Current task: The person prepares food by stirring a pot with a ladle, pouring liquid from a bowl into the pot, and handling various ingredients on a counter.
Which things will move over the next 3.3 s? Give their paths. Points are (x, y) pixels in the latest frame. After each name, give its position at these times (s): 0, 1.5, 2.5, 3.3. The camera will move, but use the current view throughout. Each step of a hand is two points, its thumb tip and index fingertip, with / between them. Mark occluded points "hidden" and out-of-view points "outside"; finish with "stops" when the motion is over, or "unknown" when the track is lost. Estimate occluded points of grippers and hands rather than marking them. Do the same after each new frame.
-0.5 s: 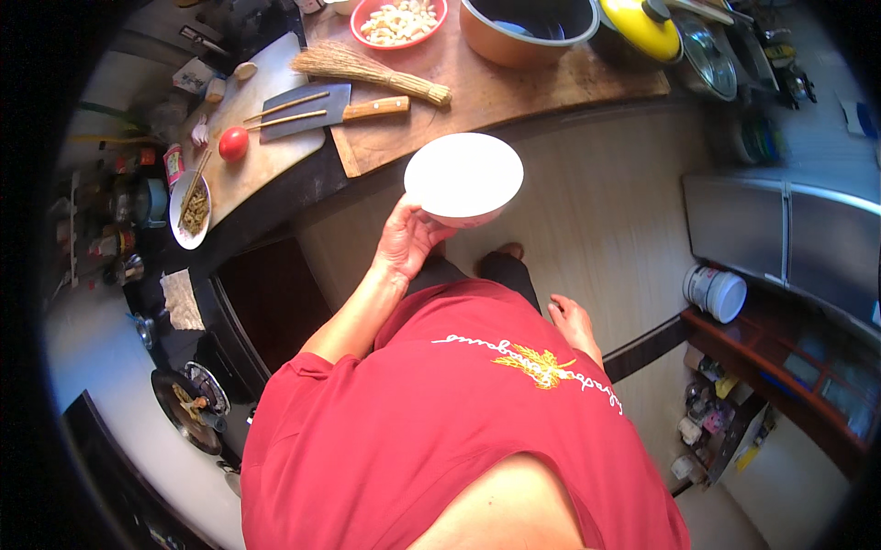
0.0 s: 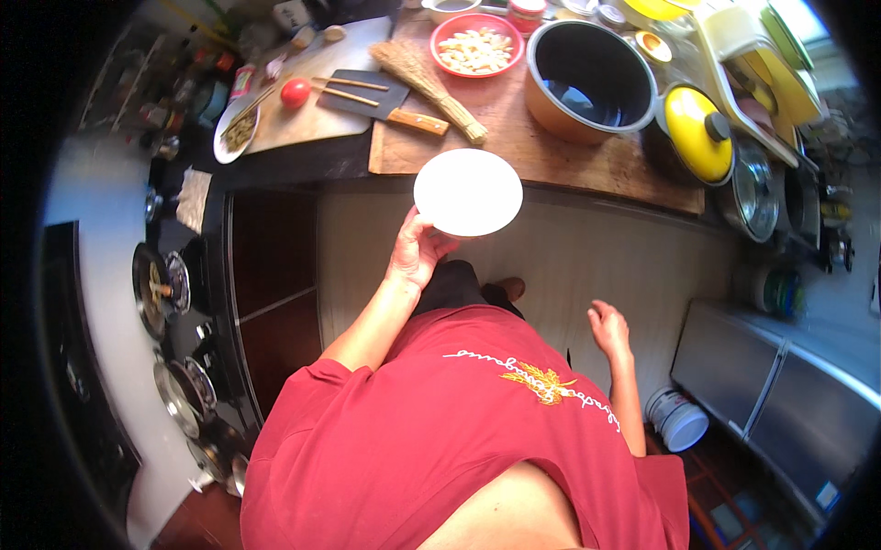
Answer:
white bowl: (468, 192) (414, 147) (424, 145) (405, 125)
bamboo pot brush: (428, 89) (435, 75) (442, 72) (442, 72)
cleaver with wooden handle: (383, 102) (383, 102) (388, 84) (387, 82)
left hand: (428, 216)/(437, 200) (363, 137)/(388, 131) (357, 125)/(382, 134) (361, 167)/(379, 176)
right hand: (591, 311)/(597, 302) (507, 135)/(515, 107) (453, 110)/(452, 98) (509, 178)/(508, 161)

